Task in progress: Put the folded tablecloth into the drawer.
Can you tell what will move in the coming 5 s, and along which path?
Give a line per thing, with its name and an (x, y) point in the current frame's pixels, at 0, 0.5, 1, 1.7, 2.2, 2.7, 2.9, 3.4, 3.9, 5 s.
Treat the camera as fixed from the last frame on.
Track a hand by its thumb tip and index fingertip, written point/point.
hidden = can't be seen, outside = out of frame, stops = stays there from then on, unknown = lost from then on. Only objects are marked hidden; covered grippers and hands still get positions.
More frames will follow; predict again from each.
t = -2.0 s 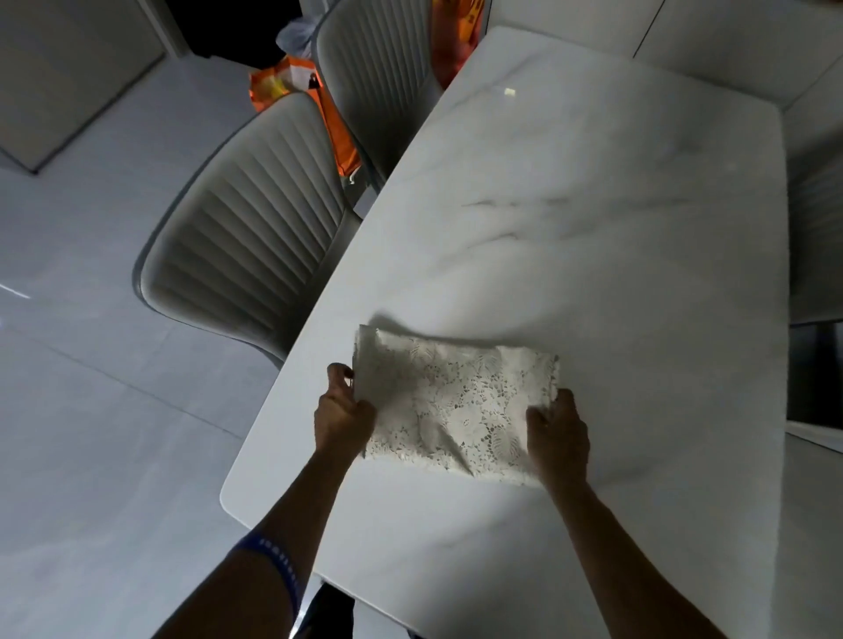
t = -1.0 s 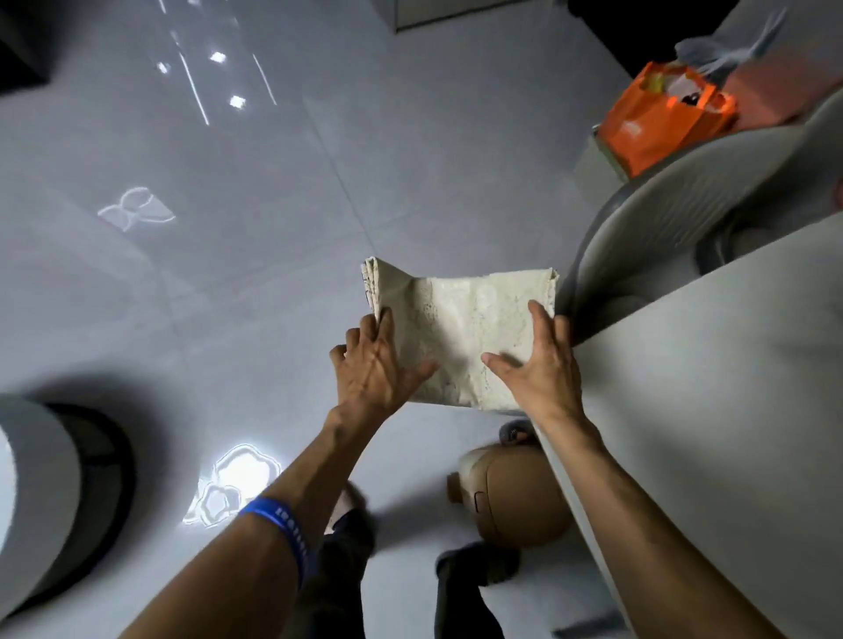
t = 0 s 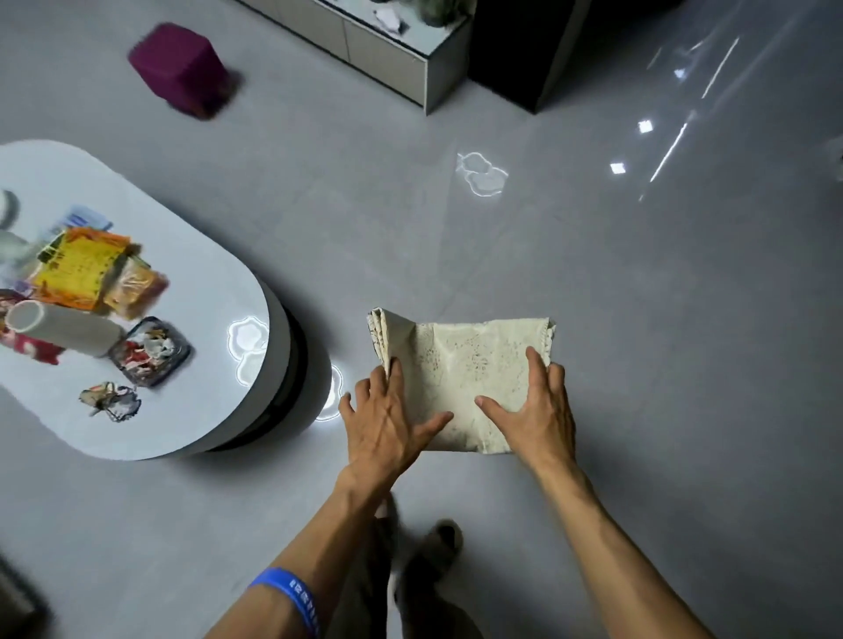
folded cream lace tablecloth: (464, 382) (415, 159) (301, 53) (141, 59) (116, 137) (128, 215) (133, 223) (134, 207) stops
left hand: (450, 402)/(391, 352) (414, 172)/(362, 170) (296, 61)/(259, 86) (148, 68)/(128, 99) (149, 154)/(126, 174) (172, 232)/(152, 246) (168, 234)/(163, 256) (202, 200)/(186, 211) (210, 206)/(192, 213) (221, 214)/(194, 213)
right hand: (473, 388)/(527, 337) (426, 167)/(454, 120) (309, 47)/(299, 8) (141, 48)/(111, 32) (94, 108)/(63, 120) (102, 185)/(76, 195) (115, 198)/(97, 203) (204, 200)/(171, 195) (213, 211)/(183, 215) (174, 197)/(183, 206)

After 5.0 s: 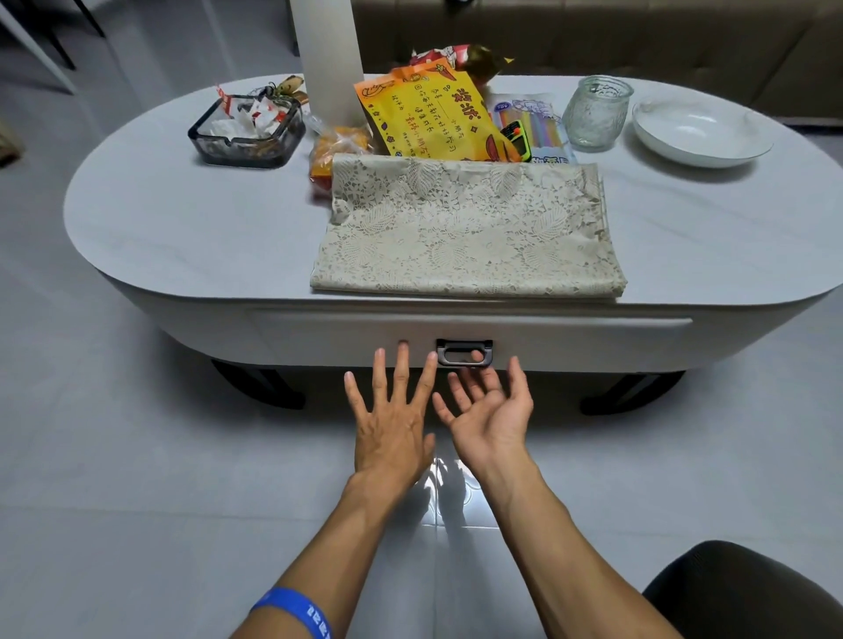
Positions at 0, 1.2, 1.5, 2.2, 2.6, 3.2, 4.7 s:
folded cream lace tablecloth: (468, 228) (468, 228) (468, 228) (468, 228) (469, 232) (474, 298) (455, 405)
white wooden drawer with black handle: (465, 343) (474, 463) (478, 477) (491, 462) stops
left hand: (434, 431)/(425, 352) (459, 429)/(464, 385) (476, 436)/(474, 346) (375, 262)/(352, 225) (369, 247)/(333, 240) (344, 347)/(364, 264) (352, 416)/(341, 350)
right hand: (503, 356)/(469, 356) (460, 426)/(479, 385) (458, 450)/(484, 402) (521, 256)/(554, 207) (555, 238)/(605, 235) (606, 311)/(617, 293) (558, 394)/(580, 351)

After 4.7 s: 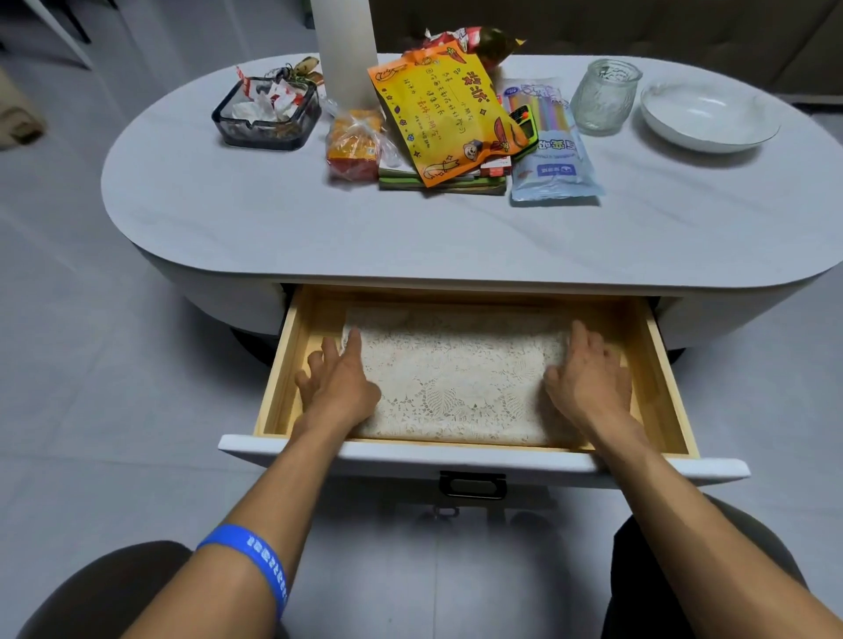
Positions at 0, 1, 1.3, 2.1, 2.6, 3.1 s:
folded cream lace tablecloth: (457, 374) (465, 305) (465, 305) hidden hidden hidden
white wooden drawer with black handle: (474, 445) (474, 445) (481, 323) (479, 298) (475, 302) (472, 305)
left hand: (364, 382)/(354, 323) (447, 413)/(379, 363) (390, 342)/(386, 336) (354, 291)/(378, 300) (446, 325)/(381, 307) (429, 330)/(384, 310)
right hand: (553, 366)/(575, 328) (455, 401)/(537, 356) (583, 347)/(531, 343) (584, 308)/(546, 308) (478, 318)/(499, 323) (482, 328)/(497, 329)

